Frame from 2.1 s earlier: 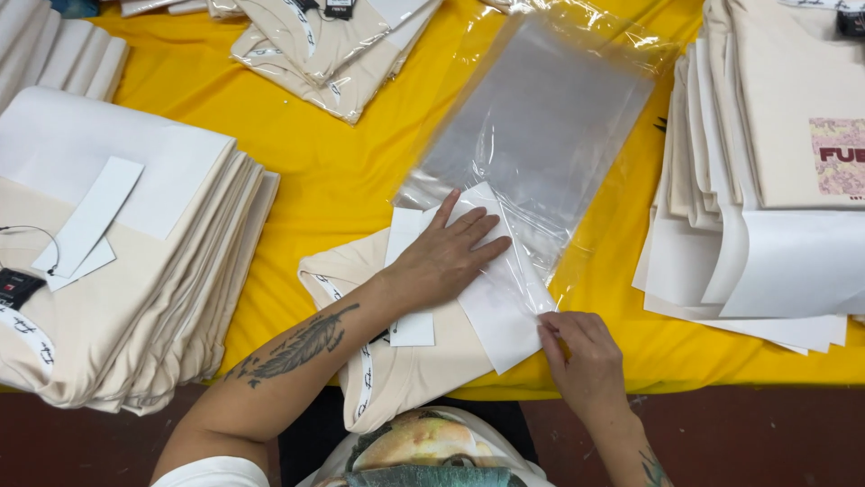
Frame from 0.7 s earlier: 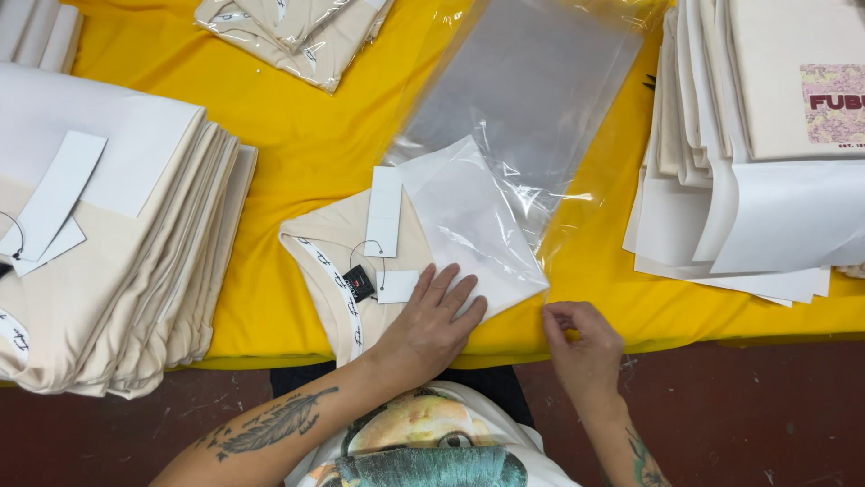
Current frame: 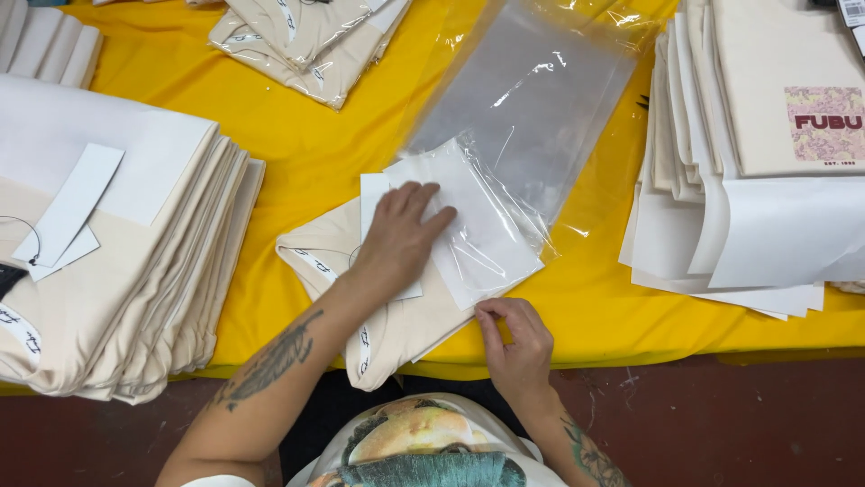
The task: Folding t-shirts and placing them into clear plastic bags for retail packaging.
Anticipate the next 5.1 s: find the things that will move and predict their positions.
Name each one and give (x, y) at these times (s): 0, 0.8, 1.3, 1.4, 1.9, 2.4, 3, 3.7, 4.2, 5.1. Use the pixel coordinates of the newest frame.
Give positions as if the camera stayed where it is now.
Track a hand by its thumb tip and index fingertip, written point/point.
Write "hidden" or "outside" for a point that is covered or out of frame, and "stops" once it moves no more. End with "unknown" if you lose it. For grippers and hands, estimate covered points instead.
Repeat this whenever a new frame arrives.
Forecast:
folded cream t-shirt with white paper insert: (406, 257) (390, 254) (396, 253) stops
clear plastic bag: (466, 223) (435, 198) (438, 201) (438, 201) (437, 197) stops
black and white hang tags: (381, 230) (356, 240) (385, 254) (386, 251) (337, 216) (379, 225) (382, 210) (380, 216) (376, 212) (385, 210)
left hand: (424, 235)/(450, 216) (362, 247)/(352, 220) (397, 253)/(382, 207) (389, 251)/(379, 208) (301, 234)/(305, 215) (333, 235)/(352, 227) (380, 295)/(384, 255) (376, 233)/(354, 209) (374, 245)/(363, 208) (382, 224)/(377, 198)
right hand: (480, 309)/(479, 306) (459, 245)/(461, 247) (428, 260)/(436, 230) (416, 260)/(424, 218) (423, 201)/(424, 209) (432, 179)/(431, 191) (412, 203)/(419, 213) (403, 219)/(411, 226) (405, 220)/(412, 227) (398, 230)/(406, 236)

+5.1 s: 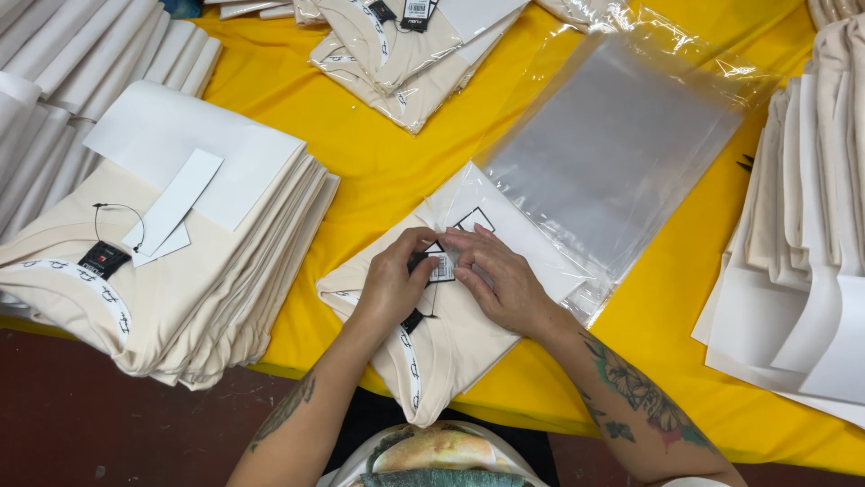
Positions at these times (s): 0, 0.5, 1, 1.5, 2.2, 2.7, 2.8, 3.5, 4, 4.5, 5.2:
folded cream t-shirt with white paper insert: (446, 287) (446, 289) (446, 290) (445, 290) (444, 289) (444, 288) (445, 289) (443, 290) (437, 300) (464, 257) (511, 190)
clear plastic bag: (495, 241) (492, 241) (492, 242) (491, 242) (489, 241) (489, 242) (490, 242) (490, 241) (454, 287) (464, 257) (497, 211)
black and white hang tags: (443, 254) (438, 263) (439, 269) (448, 271) (446, 262) (445, 259) (445, 259) (436, 257) (426, 274) (457, 223) hidden
left hand: (437, 260)/(436, 233) (418, 288)/(413, 258) (417, 299)/(416, 273) (428, 285)/(434, 272) (445, 302)/(451, 275) (439, 279)/(445, 282) (443, 286)/(448, 285) (359, 309)/(329, 269) (405, 351)/(405, 326) (419, 394)/(422, 354) (497, 280)/(494, 216)
right hand: (452, 270)/(460, 276) (457, 258)/(466, 266) (457, 259)/(466, 268) (460, 256)/(467, 265) (462, 256)/(467, 264) (460, 257)/(467, 264) (459, 257)/(466, 264) (457, 260)/(464, 268) (434, 295)/(421, 282) (381, 348)/(409, 321) (416, 428)/(426, 420)

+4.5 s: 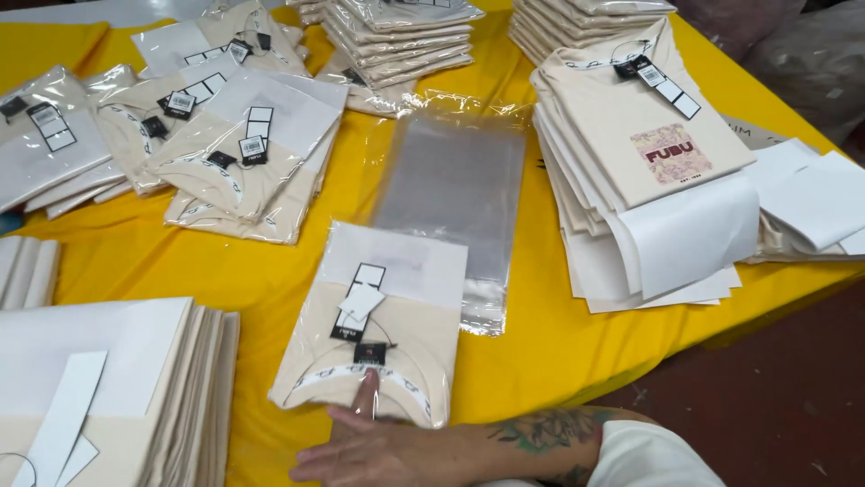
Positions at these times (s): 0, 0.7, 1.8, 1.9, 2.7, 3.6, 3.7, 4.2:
folded cream t-shirt with white paper insert: (378, 325) (391, 254) (401, 255) (404, 255) stops
clear plastic bag: (378, 325) (388, 275) (400, 282) (403, 278) (408, 281) (401, 283) stops
left hand: (394, 464)/(382, 429) (415, 330)/(389, 280) (414, 335)/(391, 298) (399, 338)/(392, 299) (456, 383)/(449, 383) (423, 393)/(411, 400) (423, 398)/(414, 401) (415, 403)/(414, 395)
right hand: (342, 444)/(357, 406) outside/(405, 478) (370, 265)/(373, 236) (375, 264)/(374, 232) (379, 264)/(376, 233) stops

